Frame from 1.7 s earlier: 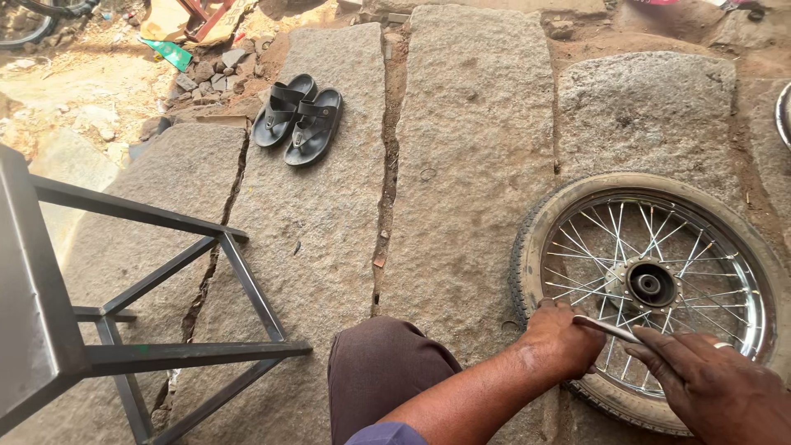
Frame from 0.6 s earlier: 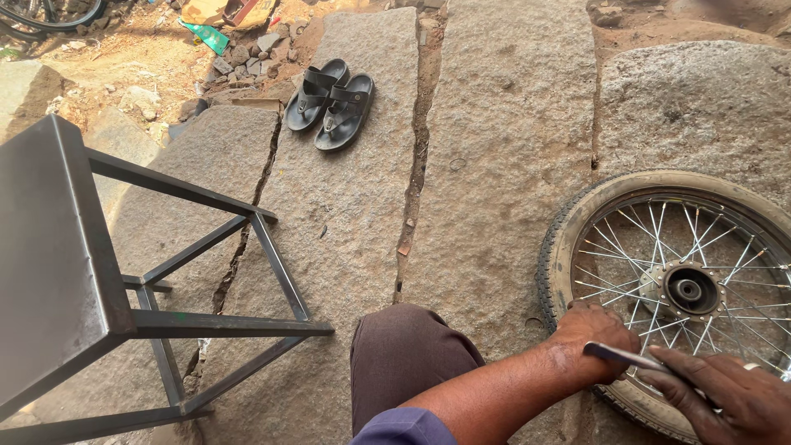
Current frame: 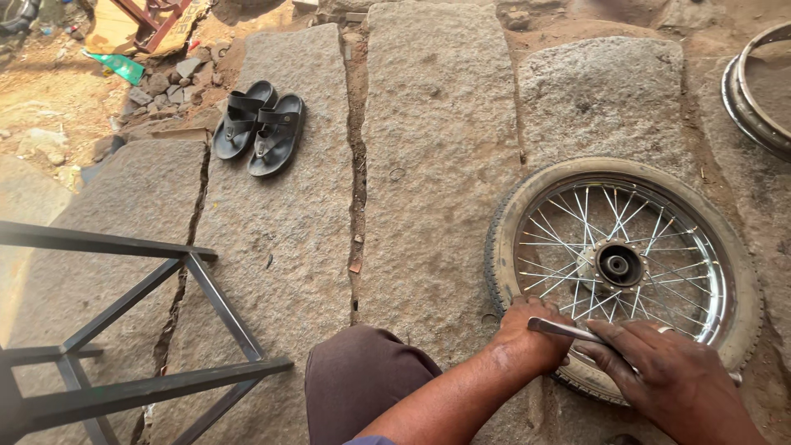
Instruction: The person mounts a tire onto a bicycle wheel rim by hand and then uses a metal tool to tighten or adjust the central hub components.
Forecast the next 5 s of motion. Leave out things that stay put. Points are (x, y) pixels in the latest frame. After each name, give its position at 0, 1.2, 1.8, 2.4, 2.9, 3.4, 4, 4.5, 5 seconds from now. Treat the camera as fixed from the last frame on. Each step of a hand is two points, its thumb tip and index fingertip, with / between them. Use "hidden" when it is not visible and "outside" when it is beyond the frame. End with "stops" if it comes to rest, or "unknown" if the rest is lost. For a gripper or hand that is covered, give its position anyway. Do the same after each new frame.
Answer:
metal tire lever: (591, 337) (598, 324) (582, 341) (574, 346) (575, 349) (586, 334) (593, 344) (599, 338) (583, 361)
right hand: (598, 359)/(597, 324) (588, 339)/(598, 315) (591, 349)/(586, 335) (571, 364)/(578, 342) (577, 366)/(585, 351) (578, 352)/(591, 344) (583, 356)/(593, 353) (588, 350)/(602, 346) (573, 374)/(586, 365)

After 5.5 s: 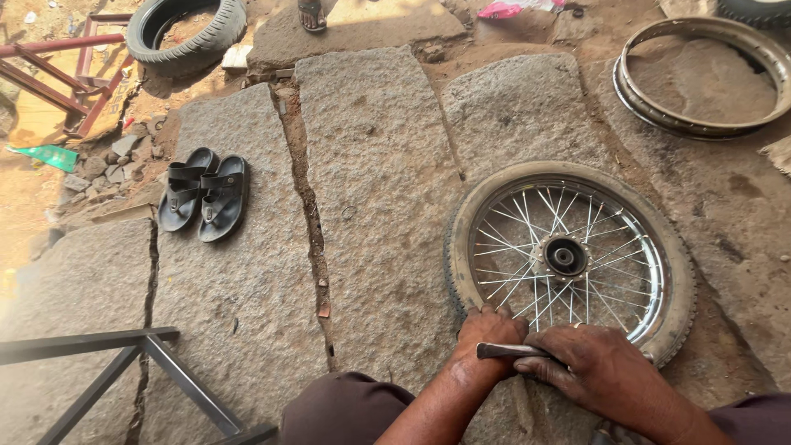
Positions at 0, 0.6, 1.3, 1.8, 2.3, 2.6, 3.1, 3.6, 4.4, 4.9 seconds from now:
metal tire lever: (531, 352) (522, 352) (535, 350) (529, 352) (542, 328) (539, 331) (539, 334) (538, 334) (545, 325) (560, 345)
left hand: (522, 353)/(513, 333) (515, 353)/(503, 331) (525, 358)/(512, 346) (531, 359)/(514, 345) (525, 366)/(514, 333) (527, 364)/(514, 329) (520, 363)/(514, 331) (525, 370)/(515, 337) (530, 368)/(521, 336) (519, 365)/(515, 345)
right hand: (520, 371)/(528, 347) (522, 373)/(517, 346) (533, 372)/(535, 351) (540, 375)/(531, 350) (546, 348)/(548, 325) (541, 350)/(539, 322) (545, 357)/(546, 330) (540, 357)/(537, 323) (539, 344)/(544, 317) (549, 359)/(553, 331)

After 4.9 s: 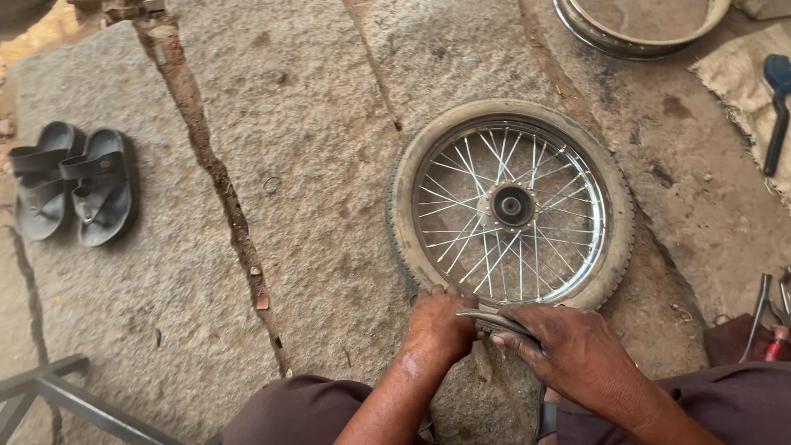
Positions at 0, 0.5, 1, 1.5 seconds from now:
spoked wheel with tire: (512, 208) (512, 208) (474, 187) (479, 193)
metal tire lever: (507, 323) (543, 341) (547, 337) (609, 314)
left hand: (469, 333)/(464, 310) (471, 338)/(510, 291) (438, 305)/(481, 274) (448, 289)/(455, 271)
right hand: (497, 342)/(500, 306) (535, 360)/(543, 328) (542, 353)/(551, 322) (591, 345)/(577, 319)

